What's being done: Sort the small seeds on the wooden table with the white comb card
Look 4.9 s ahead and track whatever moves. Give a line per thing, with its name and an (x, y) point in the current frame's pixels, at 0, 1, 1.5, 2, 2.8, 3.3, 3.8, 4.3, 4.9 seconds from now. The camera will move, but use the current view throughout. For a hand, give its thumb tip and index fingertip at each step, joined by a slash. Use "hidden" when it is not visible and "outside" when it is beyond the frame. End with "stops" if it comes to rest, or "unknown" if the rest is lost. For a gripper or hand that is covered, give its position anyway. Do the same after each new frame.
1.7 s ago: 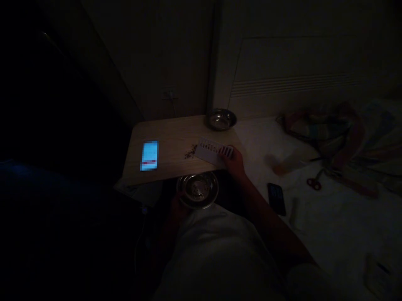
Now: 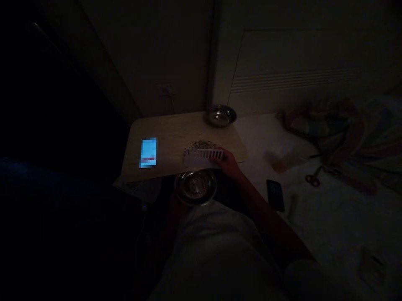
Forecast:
white comb card: (203, 158) (200, 156) (214, 152) (206, 152) (207, 152) (207, 153) (205, 155) (203, 158) (203, 158)
right hand: (212, 159)/(212, 155) (207, 160)/(209, 157) (221, 152)/(224, 152) (211, 153)/(213, 151) (214, 154)/(216, 151) (214, 154)/(217, 151) (214, 156)/(214, 153) (211, 158)/(210, 152) (212, 160)/(212, 155)

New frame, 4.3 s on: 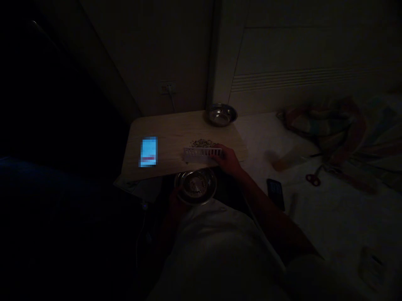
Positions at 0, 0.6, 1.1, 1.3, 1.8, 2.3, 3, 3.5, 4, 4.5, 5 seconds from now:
white comb card: (203, 156) (203, 157) (204, 162) (210, 152) (207, 153) (198, 154) (197, 154) (195, 157) (204, 154) (201, 158) (210, 145)
steel bowl: (195, 185) (195, 185) (195, 185) (195, 185) (195, 185) (196, 185) (192, 186) stops
left hand: (183, 185)/(187, 182) (182, 185)/(185, 181) (181, 185)/(185, 180) (181, 186)/(185, 182) (181, 185)/(185, 182) (181, 185)/(185, 182) (177, 187)/(181, 182) (170, 186)/(178, 182) (169, 185)/(178, 181) (172, 185)/(179, 181) (175, 184)/(180, 181)
right hand: (211, 157)/(210, 151) (212, 158)/(212, 154) (213, 162)/(214, 159) (217, 153)/(221, 151) (213, 154)/(214, 149) (206, 156)/(206, 151) (205, 156)/(204, 152) (203, 159)/(202, 155) (212, 157)/(214, 154) (210, 159)/(212, 155) (218, 148)/(219, 146)

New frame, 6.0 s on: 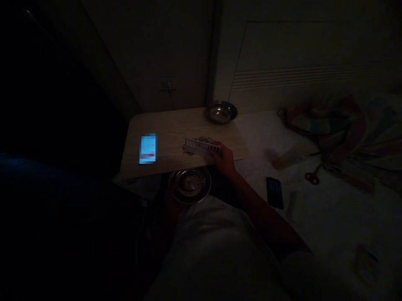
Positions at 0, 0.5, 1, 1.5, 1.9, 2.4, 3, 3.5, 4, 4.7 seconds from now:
white comb card: (202, 149) (205, 149) (205, 151) (205, 152) (205, 154) (203, 156) (207, 151) (209, 150) stops
right hand: (210, 151)/(209, 147) (212, 151)/(215, 148) (213, 154)/(216, 150) (213, 154)/(215, 151) (212, 155)/(214, 152) (212, 157)/(214, 154) (215, 153)/(218, 150) (218, 150)/(220, 147) (217, 151)/(218, 148) (219, 155)/(221, 152)

